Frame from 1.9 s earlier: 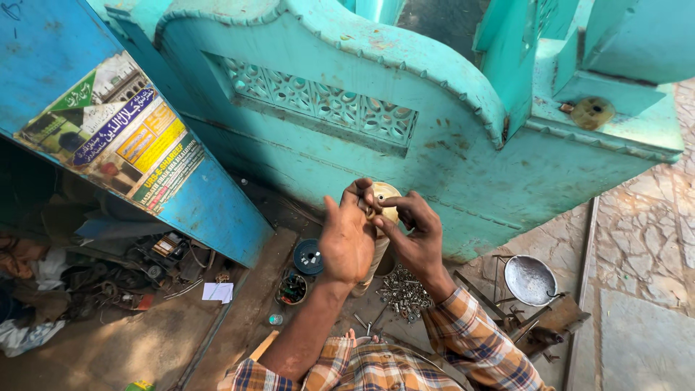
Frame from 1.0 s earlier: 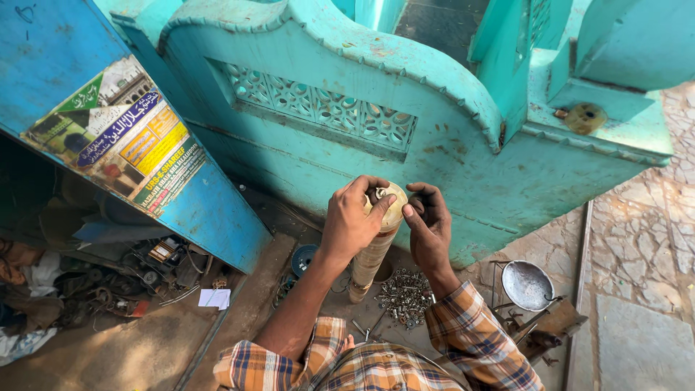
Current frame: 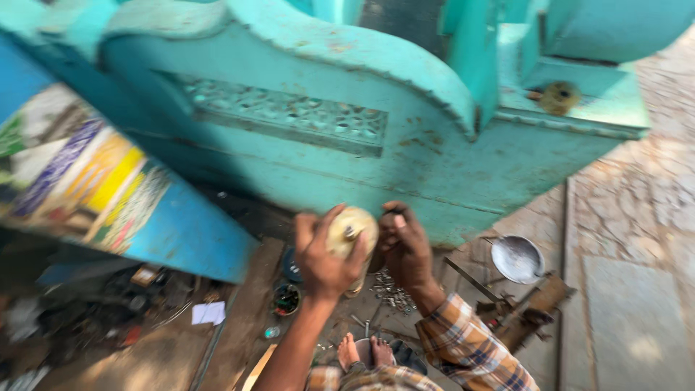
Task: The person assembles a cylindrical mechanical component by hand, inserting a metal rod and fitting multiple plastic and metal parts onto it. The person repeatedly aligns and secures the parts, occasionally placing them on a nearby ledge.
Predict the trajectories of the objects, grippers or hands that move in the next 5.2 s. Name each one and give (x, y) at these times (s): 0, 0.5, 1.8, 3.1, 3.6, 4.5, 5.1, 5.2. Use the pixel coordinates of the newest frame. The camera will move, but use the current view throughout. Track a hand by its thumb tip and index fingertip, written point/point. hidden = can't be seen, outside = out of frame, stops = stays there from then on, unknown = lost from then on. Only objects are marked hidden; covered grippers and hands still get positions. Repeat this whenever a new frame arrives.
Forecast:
long cream cylindrical pump stack: (352, 244) (340, 271) (336, 273) (336, 268) (341, 280) (343, 276) (346, 268) (346, 266)
round yellowish ribbed plastic diffuser: (558, 98) (568, 99) (289, 277) (284, 267) (312, 252) (305, 273) (292, 272) (289, 268)
left hand: (366, 235)/(340, 207) (343, 278)/(323, 243) (372, 258)/(335, 219) (373, 252)/(326, 217) (379, 254)/(336, 216) (381, 253)/(333, 216) (383, 255)/(343, 220) (386, 260)/(344, 220)
right hand: (399, 221)/(388, 206) (549, 119)/(569, 108) (362, 269)/(355, 251) (349, 228)/(348, 178) (371, 221)/(377, 188) (358, 250)/(380, 214) (357, 271)/(343, 196) (360, 271)/(342, 198)

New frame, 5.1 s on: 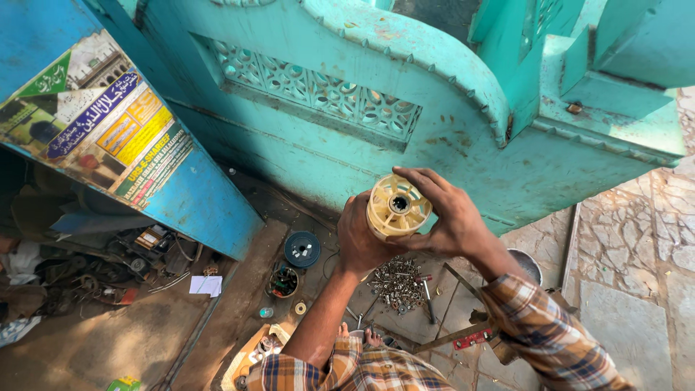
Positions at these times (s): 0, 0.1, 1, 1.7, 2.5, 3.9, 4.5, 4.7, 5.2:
round yellowish ribbed plastic diffuser: (399, 204) (400, 205) (402, 218) (399, 214) (407, 208) (401, 204) stops
left hand: (417, 234)/(384, 193) (420, 239)/(384, 194) (416, 236)/(385, 196) (415, 236)/(383, 194) (398, 175)/(396, 184) (388, 175)/(391, 183) stops
right hand: (396, 242)/(394, 167) (399, 243)/(393, 169) (392, 251)/(396, 176) (382, 253)/(404, 175) (414, 148)/(408, 161) (434, 168)/(423, 151) (415, 194)/(417, 183) (406, 194)/(411, 183) (404, 200)/(406, 186)

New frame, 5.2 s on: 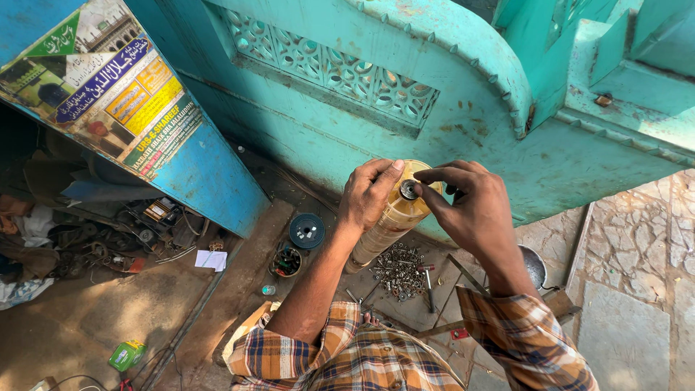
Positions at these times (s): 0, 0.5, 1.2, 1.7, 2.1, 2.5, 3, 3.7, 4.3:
long cream cylindrical pump stack: (384, 227) (384, 226) (386, 225) (386, 225) (384, 226) (380, 230) (385, 230) (390, 225) (400, 231)
small shiny metal ring: hidden hidden hidden hidden hidden hidden hidden (330, 176) (416, 189)
left hand: (399, 161)/(403, 173) (400, 162)/(403, 173) (398, 162)/(403, 169) (400, 163)/(404, 171) (399, 161)/(403, 171) (398, 160)/(401, 169) (387, 155)/(397, 159) (349, 186)/(341, 159) (427, 183)/(418, 172)
right hand: (417, 190)/(420, 175) (414, 200)/(414, 178) (409, 198)/(412, 181) (421, 191)/(418, 176) (411, 201)/(413, 181) (411, 199)/(419, 179) (417, 176)/(426, 173) (420, 175)/(424, 168) (451, 168)/(458, 165)

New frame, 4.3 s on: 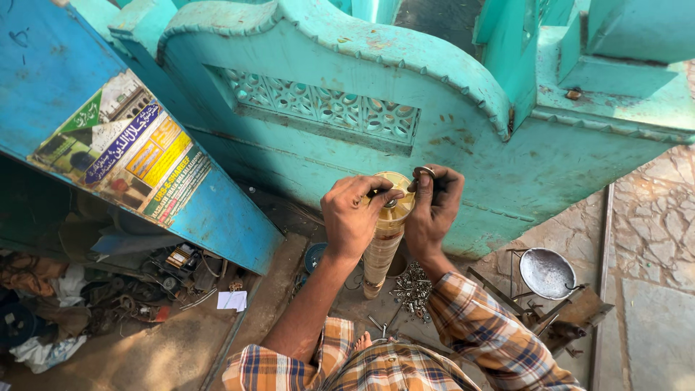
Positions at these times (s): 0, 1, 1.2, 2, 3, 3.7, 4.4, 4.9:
long cream cylindrical pump stack: (383, 241) (388, 239) (388, 239) (384, 240) (375, 254) (364, 250) (366, 235) (372, 228)
flat metal washer: (425, 173) (427, 176) (428, 175) (419, 172) (389, 189) (382, 201) stops
left hand: (398, 192)/(388, 183) (390, 200)/(392, 191) (386, 197)/(393, 192) (383, 205)/(386, 198) (402, 230)/(380, 168) (404, 230)/(379, 168) (404, 232)/(378, 168) (403, 238)/(377, 171)
right hand: (423, 176)/(429, 173) (425, 181)/(432, 178) (425, 181)/(433, 177) (419, 179)/(426, 174) (395, 185)/(391, 176) (393, 208)/(384, 195) stops

